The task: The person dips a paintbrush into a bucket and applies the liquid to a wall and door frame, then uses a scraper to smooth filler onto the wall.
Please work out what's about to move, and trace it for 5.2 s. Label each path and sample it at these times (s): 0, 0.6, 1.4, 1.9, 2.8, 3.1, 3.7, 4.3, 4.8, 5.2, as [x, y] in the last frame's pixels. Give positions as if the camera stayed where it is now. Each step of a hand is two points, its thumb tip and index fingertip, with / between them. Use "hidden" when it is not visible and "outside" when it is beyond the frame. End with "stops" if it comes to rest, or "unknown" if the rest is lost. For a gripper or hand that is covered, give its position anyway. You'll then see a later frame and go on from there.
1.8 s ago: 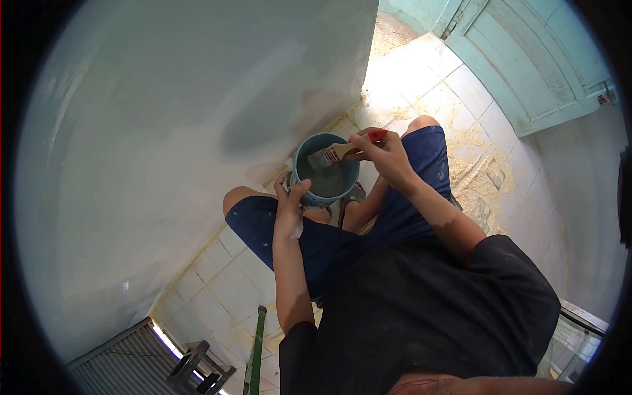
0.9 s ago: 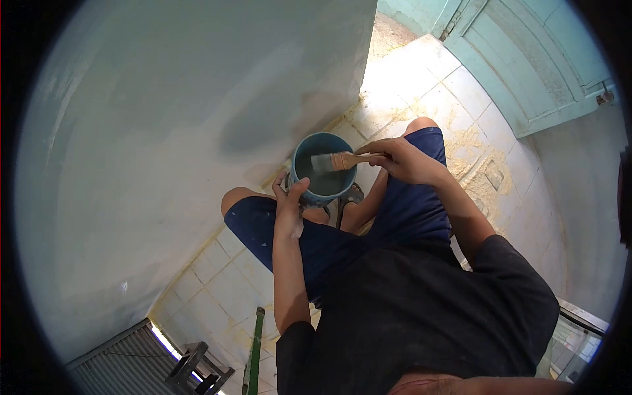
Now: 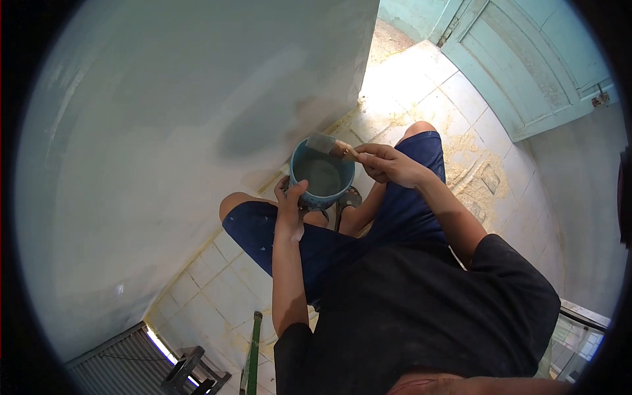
blue plastic bucket: [322, 172] [319, 169] [309, 158] [315, 153] [304, 157] [305, 156] [300, 160] [305, 159] stops
wooden paintbrush with red handle tip: [343, 150] [358, 115] [348, 115] [347, 121] [349, 111] [321, 129] [334, 124] [338, 128] [309, 155] [327, 133]
left hand: [301, 179]/[291, 176] [299, 181]/[291, 174] [289, 174]/[292, 160] [296, 168]/[299, 155] [285, 173]/[288, 160] [285, 172]/[289, 158] [282, 177]/[284, 163] [285, 176]/[287, 163] [291, 172]/[292, 159] [290, 176]/[292, 162]
right hand: [361, 157]/[349, 161] [359, 117]/[353, 116] [347, 123]/[348, 118] [347, 131]/[347, 123] [348, 123]/[349, 114] [326, 139]/[323, 131] [335, 134]/[334, 126] [337, 140]/[336, 133] [316, 159]/[310, 151] [328, 141]/[327, 134]

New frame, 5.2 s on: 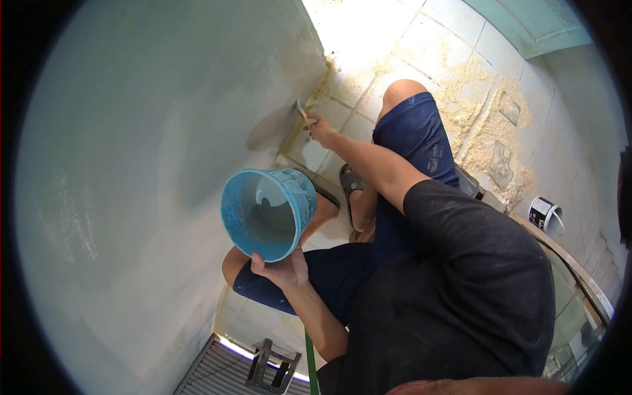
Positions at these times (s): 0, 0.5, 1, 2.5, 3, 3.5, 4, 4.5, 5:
blue plastic bucket: [267, 213] [261, 197] [261, 202] [251, 205] [251, 206] [251, 207] [252, 221] [252, 216] [253, 210]
wooden paintbrush with red handle tip: [304, 117] [322, 110] [297, 103] [295, 114] [319, 87] [282, 159] [285, 138] [321, 85] [280, 140]
left hand: [251, 255]/[255, 219] [243, 233]/[249, 202] [243, 239]/[248, 205] [235, 247]/[242, 210] [234, 249]/[239, 212] [233, 252]/[239, 212] [237, 267]/[238, 226] [236, 261]/[239, 222] [235, 255]/[239, 216]
right hand: [308, 125]/[305, 117] [321, 118]/[322, 113] [303, 111]/[299, 105] [295, 118]/[294, 113] [315, 99]/[318, 94] [291, 158]/[284, 154] [288, 144]/[285, 138] [319, 97]/[319, 93] [289, 143]/[284, 137]

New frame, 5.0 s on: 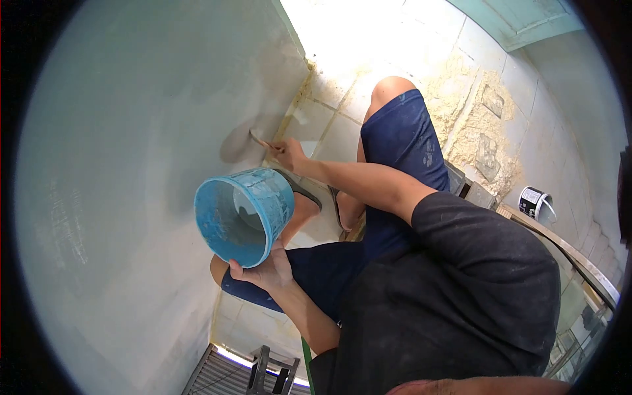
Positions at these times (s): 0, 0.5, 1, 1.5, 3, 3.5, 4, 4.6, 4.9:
wooden paintbrush with red handle tip: [266, 144] [289, 82] [276, 129] [274, 104] [281, 93] [259, 138] [288, 76] [266, 120] [258, 144]
right hand: [275, 146]/[269, 141] [293, 83]/[289, 92] [277, 127]/[284, 134] [272, 100]/[276, 115] [281, 91]/[284, 101] [262, 144]/[276, 138] [292, 75]/[303, 81] [266, 120]/[272, 132] [261, 147]/[269, 149]

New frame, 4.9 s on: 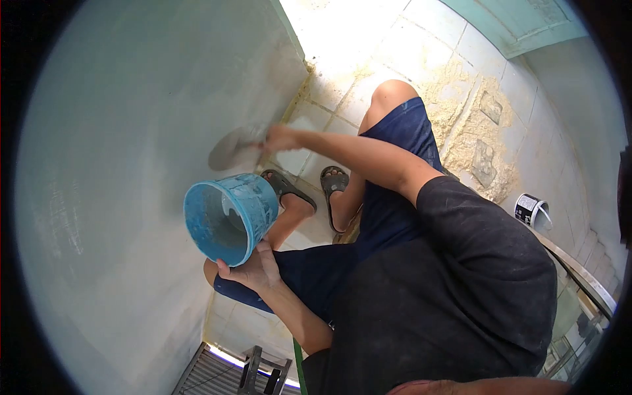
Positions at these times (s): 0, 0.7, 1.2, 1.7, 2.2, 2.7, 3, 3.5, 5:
blue plastic bucket: [229, 218] [226, 217] [225, 219] [223, 219] [223, 221] [225, 221] [227, 221] [228, 220] [252, 254]
wooden paintbrush with red handle tip: [254, 144] [299, 68] [252, 153] [274, 115] [264, 152] [296, 98] [281, 114] [260, 148] [226, 266]
left hand: [215, 263]/[217, 226] [213, 259]/[216, 223] [214, 263]/[214, 225] [213, 262]/[214, 225] [213, 263]/[215, 228] [213, 263]/[214, 226] [214, 264]/[215, 228] [214, 263]/[216, 227] [246, 288]/[221, 246]
right hand: [257, 148]/[265, 150] [296, 67]/[302, 81] [255, 151]/[263, 153] [275, 117]/[283, 119] [268, 153]/[283, 153] [293, 100]/[300, 114] [283, 117]/[285, 124] [262, 148]/[279, 154] [248, 274]/[249, 273]

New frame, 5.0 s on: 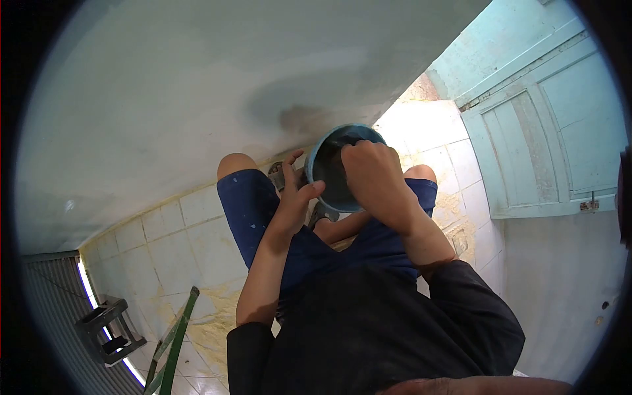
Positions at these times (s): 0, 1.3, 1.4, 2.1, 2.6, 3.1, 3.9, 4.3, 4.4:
blue plastic bucket: [342, 168] [342, 169] [341, 166] [340, 163] [339, 162] [338, 162] [336, 161] [331, 158] [329, 159]
wooden paintbrush with red handle tip: [345, 150] [364, 155] [360, 163] [364, 166] [355, 152] [357, 155] [372, 152] [372, 163] [373, 163]
left hand: [320, 182]/[300, 150] [331, 185]/[298, 149] [328, 182]/[296, 150] [321, 175]/[298, 153] [319, 174]/[297, 153] [319, 174]/[296, 154] [318, 170]/[294, 157] [310, 166]/[289, 159] [310, 165]/[288, 158]
right hand: [356, 167]/[356, 167] [371, 167]/[376, 170] [372, 166]/[377, 169] [369, 175]/[370, 162] [361, 160]/[363, 148] [361, 163]/[367, 152] [381, 147]/[383, 144] [398, 153]/[396, 155] [394, 165]/[393, 161]

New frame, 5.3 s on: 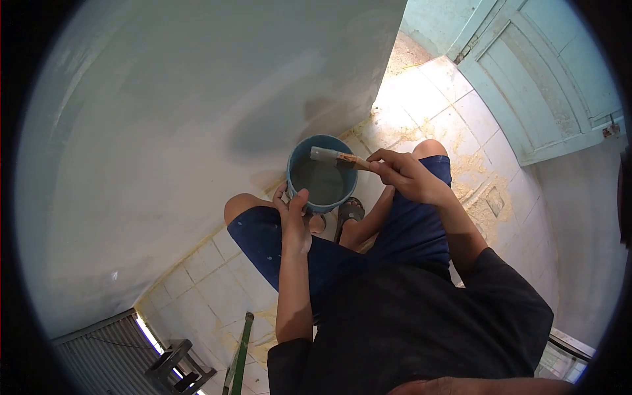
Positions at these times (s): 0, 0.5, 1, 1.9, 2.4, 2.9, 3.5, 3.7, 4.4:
blue plastic bucket: [322, 174] [324, 176] [322, 175] [314, 174] [308, 172] stops
wooden paintbrush with red handle tip: [353, 160] [354, 168] [356, 167] [362, 143] [371, 117] [374, 103] [371, 105] [373, 102] [367, 107]
left hand: [302, 190]/[285, 184] [305, 190]/[285, 185] [303, 191]/[284, 185] [294, 191]/[282, 185] [288, 193]/[288, 181] [292, 189]/[297, 176] stops
right hand: [373, 168]/[369, 167] [372, 168]/[373, 170] [370, 169]/[366, 175] [378, 145]/[364, 158] [370, 119]/[368, 116] [371, 110]/[373, 107] [367, 115]/[370, 111] [371, 110]/[374, 106] [363, 117]/[365, 113]

